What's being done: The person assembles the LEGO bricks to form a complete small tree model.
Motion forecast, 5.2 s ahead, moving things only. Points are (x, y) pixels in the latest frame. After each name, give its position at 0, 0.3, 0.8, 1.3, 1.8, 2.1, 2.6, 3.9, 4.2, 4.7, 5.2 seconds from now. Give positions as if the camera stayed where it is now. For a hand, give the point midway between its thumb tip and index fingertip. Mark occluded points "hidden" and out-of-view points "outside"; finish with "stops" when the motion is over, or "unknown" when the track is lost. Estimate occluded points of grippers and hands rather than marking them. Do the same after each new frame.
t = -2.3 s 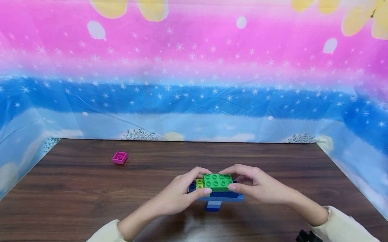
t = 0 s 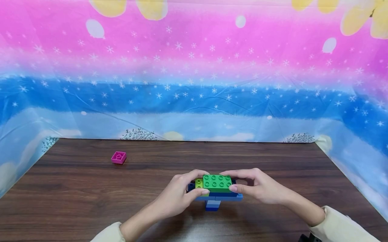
pink square LEGO brick: (119, 157) (119, 157) (119, 157) (119, 157) (119, 157) (119, 157) (119, 157) (129, 160) (141, 160) (163, 167) (188, 166)
left hand: (206, 180) (206, 180) (204, 179) (187, 165) (161, 154) (145, 149) (125, 149) (132, 159) (144, 157) (163, 164) (183, 165)

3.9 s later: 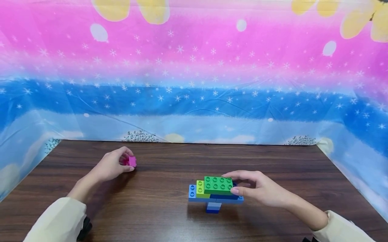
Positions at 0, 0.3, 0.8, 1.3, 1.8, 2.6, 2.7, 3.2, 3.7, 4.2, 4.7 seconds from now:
pink square LEGO brick: (131, 161) (142, 161) (165, 168) (189, 167) (210, 170) (221, 177) stops
left hand: (133, 160) (146, 158) (165, 166) (184, 167) (204, 167) (213, 174) stops

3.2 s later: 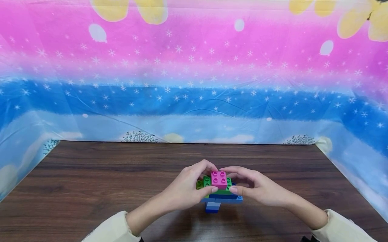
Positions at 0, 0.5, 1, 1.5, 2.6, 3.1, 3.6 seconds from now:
pink square LEGO brick: (219, 179) (219, 179) (218, 179) (218, 178) (218, 178) (211, 156) hidden
green eight-stud LEGO brick: (219, 190) (219, 191) (218, 191) (218, 190) (216, 189) (211, 165) hidden
blue-trunk LEGO tree model: (214, 200) (214, 200) (214, 200) (214, 200) (213, 197) (210, 182) hidden
left hand: (213, 178) (214, 176) (213, 176) (212, 176) (192, 188) (187, 174) unknown
right hand: (221, 175) (218, 173) (218, 174) (217, 174) (224, 186) (222, 174) unknown

